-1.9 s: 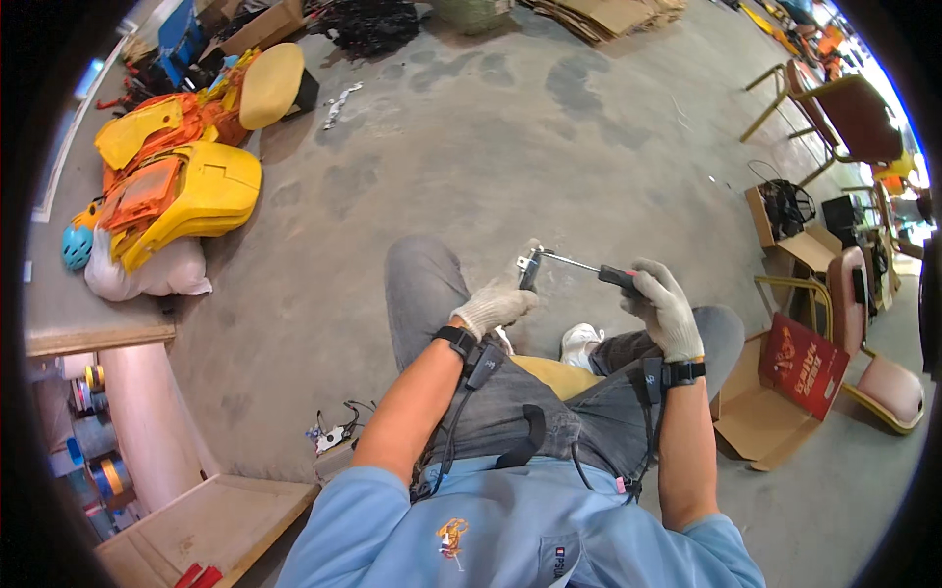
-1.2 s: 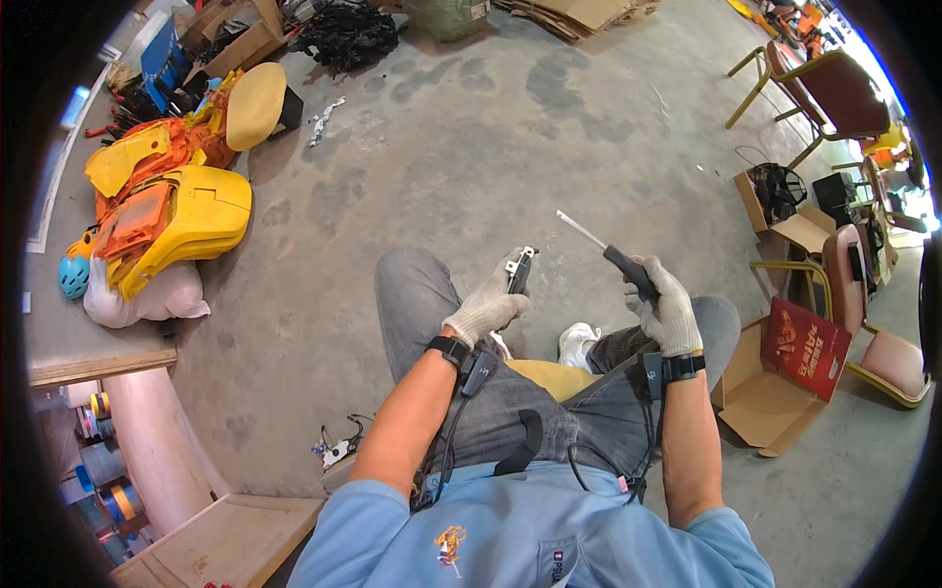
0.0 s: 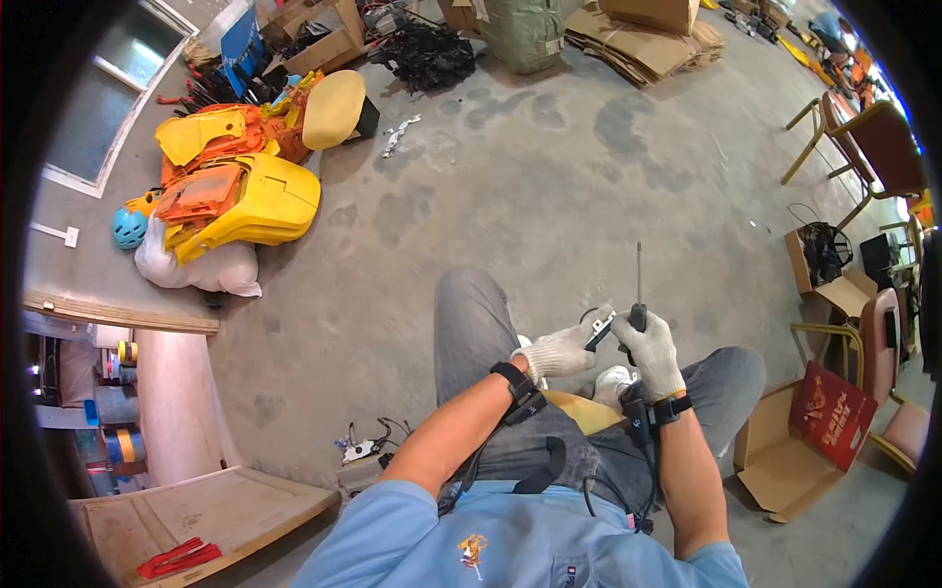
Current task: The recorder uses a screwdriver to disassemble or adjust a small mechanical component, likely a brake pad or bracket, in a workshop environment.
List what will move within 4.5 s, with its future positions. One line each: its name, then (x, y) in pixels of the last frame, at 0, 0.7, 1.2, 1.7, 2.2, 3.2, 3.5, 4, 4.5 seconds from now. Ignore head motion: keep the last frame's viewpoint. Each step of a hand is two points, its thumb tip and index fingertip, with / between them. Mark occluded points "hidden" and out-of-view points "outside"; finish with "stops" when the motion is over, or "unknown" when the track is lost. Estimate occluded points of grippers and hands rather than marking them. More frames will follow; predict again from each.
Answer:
black and red handled screwdriver: (639, 310) (627, 312) (624, 312) (612, 307) (613, 309) (662, 307) (673, 305) (646, 305) (641, 335)
black component with white bracket and short wire: (598, 332) (587, 330) (588, 331) (572, 337) (576, 340) (568, 323) (565, 322) (565, 316) (571, 312)
left hand: (589, 358)/(599, 303) (600, 337)/(597, 317) (596, 336)/(596, 317) (589, 331)/(591, 311) (590, 332)/(592, 314) (567, 295)/(577, 297) (567, 295)/(573, 292) (561, 291)/(573, 302) (564, 293)/(582, 298)
right hand: (617, 318)/(616, 323) (610, 323)/(611, 332) (611, 322)/(611, 329) (598, 322)/(603, 323) (602, 322)/(605, 322) (638, 313)/(641, 322) (651, 307)/(651, 313) (633, 313)/(636, 320) (654, 363)/(652, 339)

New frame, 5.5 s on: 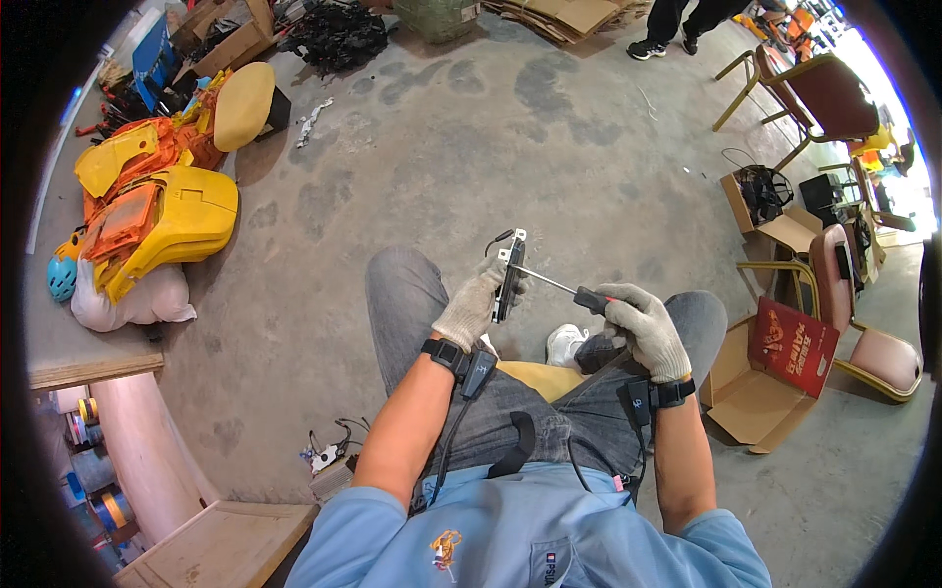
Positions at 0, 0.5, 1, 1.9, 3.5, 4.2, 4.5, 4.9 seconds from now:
right hand: (611, 306)/(599, 293) (606, 318)/(592, 299) (602, 294)/(584, 309) (623, 295)/(603, 303) (630, 287)/(613, 285) (633, 282)/(619, 282) (638, 283)/(623, 277) (632, 283)/(617, 283)

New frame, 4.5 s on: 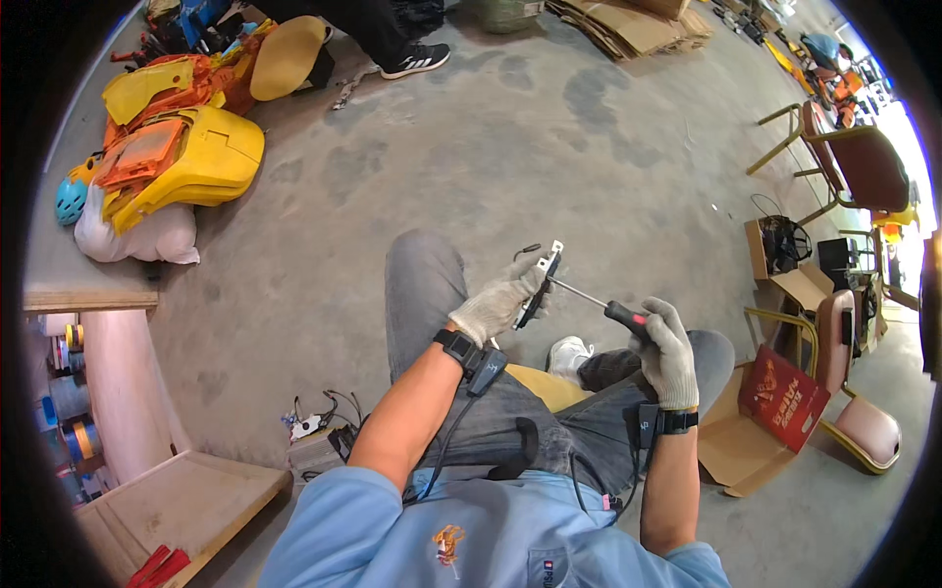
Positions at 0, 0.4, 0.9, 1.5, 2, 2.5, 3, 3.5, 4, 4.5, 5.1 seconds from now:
black and red handled screwdriver: (614, 310) (614, 312) (615, 308) (618, 306) (613, 308) (610, 308) (609, 308) (611, 306) (613, 308) (649, 292) (569, 286)
right hand: (659, 311)/(644, 302) (652, 310)/(637, 307) (653, 308)/(647, 295) (666, 305)/(655, 292) (654, 312)/(645, 300) (655, 312)/(645, 302) (646, 316)/(640, 303) (647, 314)/(639, 299) (653, 307)/(642, 299) (636, 318)/(628, 306) (556, 294)/(563, 282)

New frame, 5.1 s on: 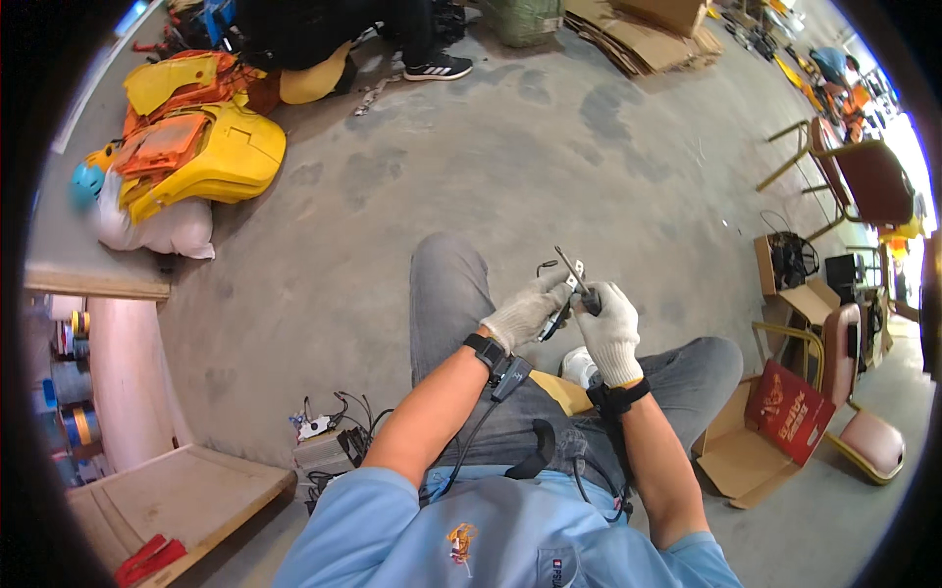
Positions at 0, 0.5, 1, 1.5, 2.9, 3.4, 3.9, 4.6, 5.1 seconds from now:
black and red handled screwdriver: (589, 295) (585, 297) (585, 298) (612, 306) (618, 289) (622, 288) (622, 293) (605, 314) (605, 317)
black component with white bracket and short wire: (562, 301) (564, 309) (562, 313) (538, 300) (571, 308) (576, 304) (552, 279) (540, 268) (541, 267)
left hand: (570, 285)/(579, 275) (571, 298)/(579, 288) (573, 301)/(582, 297) (540, 279)/(548, 278) (557, 285)/(565, 280) (557, 277)/(584, 311) (544, 258)/(565, 281) (531, 248)/(552, 268) (535, 248)/(554, 264)
right hand: (576, 303)/(584, 292) (577, 310)/(587, 303) (577, 309)/(586, 298) (593, 311)/(594, 320) (594, 293)/(588, 288) (609, 291)/(591, 275) (608, 313)/(609, 306) (630, 338)/(619, 316) (633, 332)/(620, 316)

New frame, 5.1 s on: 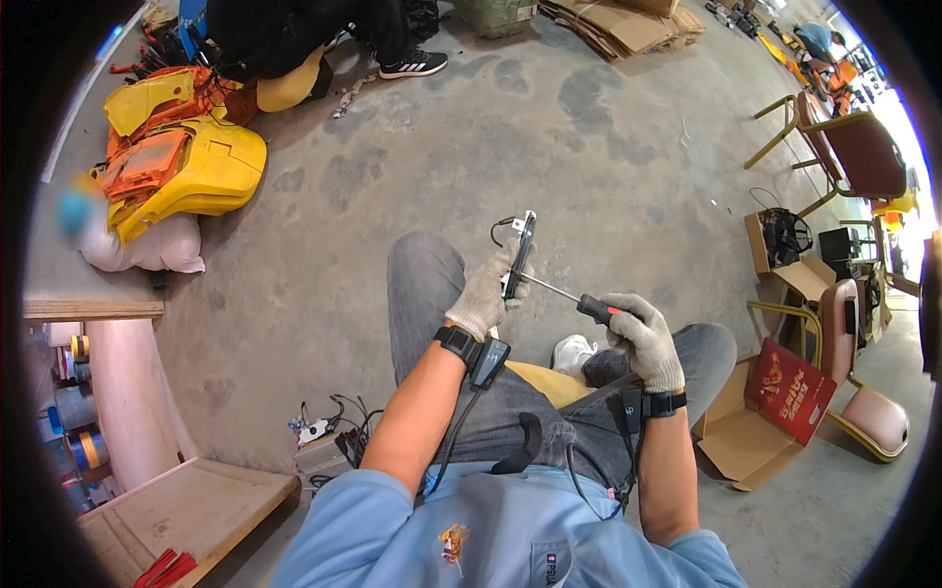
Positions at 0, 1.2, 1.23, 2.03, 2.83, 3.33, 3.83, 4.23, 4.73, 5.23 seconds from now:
left hand: (510, 238)/(533, 253) (526, 247)/(537, 273) (525, 247)/(536, 272) (523, 251)/(532, 271) (518, 252)/(527, 269) (519, 254)/(528, 270) (518, 254)/(527, 271) (514, 254)/(525, 268) (517, 255)/(533, 265) (516, 252)/(534, 261)
right hand: (617, 318)/(603, 303) (631, 290)/(617, 295) (632, 290)/(617, 295) (627, 293)/(612, 306) (629, 294)/(610, 296) (627, 301)/(615, 297) (624, 303)/(615, 297) (626, 298)/(610, 300) (632, 296)/(622, 291) (631, 299)/(622, 293)

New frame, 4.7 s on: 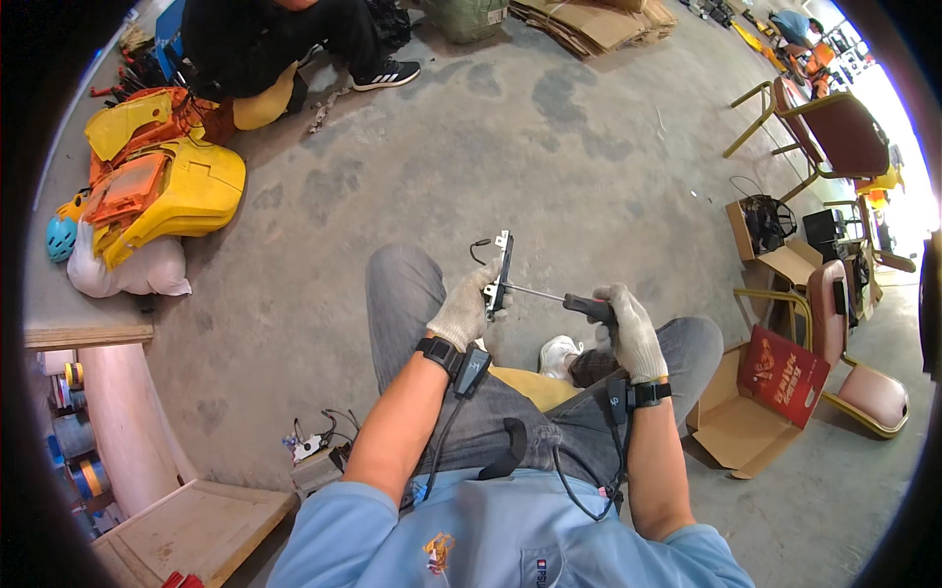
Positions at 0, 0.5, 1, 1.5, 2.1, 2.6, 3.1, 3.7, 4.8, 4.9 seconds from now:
black and red handled screwdriver: (573, 301) (572, 300) (572, 300) (576, 299) (577, 302) (579, 301) (582, 297) (581, 299) (528, 306) (531, 307)
black component with white bracket and short wire: (500, 273) (499, 272) (501, 271) (504, 271) (505, 271) (506, 272) (508, 272) (501, 270) (513, 295) (512, 297)
left hand: (494, 260)/(511, 270) (493, 257)/(512, 265) (494, 257)/(510, 265) (498, 258)/(514, 267) (499, 260)/(514, 268) (499, 261)/(516, 269) (500, 261)/(515, 268) (493, 256)/(513, 264) (509, 281)/(520, 294) (509, 283)/(520, 295)
right hand: (612, 294)/(603, 289) (611, 297)/(602, 292) (609, 297)/(599, 292) (616, 292)/(604, 285) (610, 303)/(604, 291) (619, 293)/(610, 287) (625, 288)/(613, 283) (619, 307)/(612, 292) (518, 313)/(526, 295) (518, 314)/(525, 296)

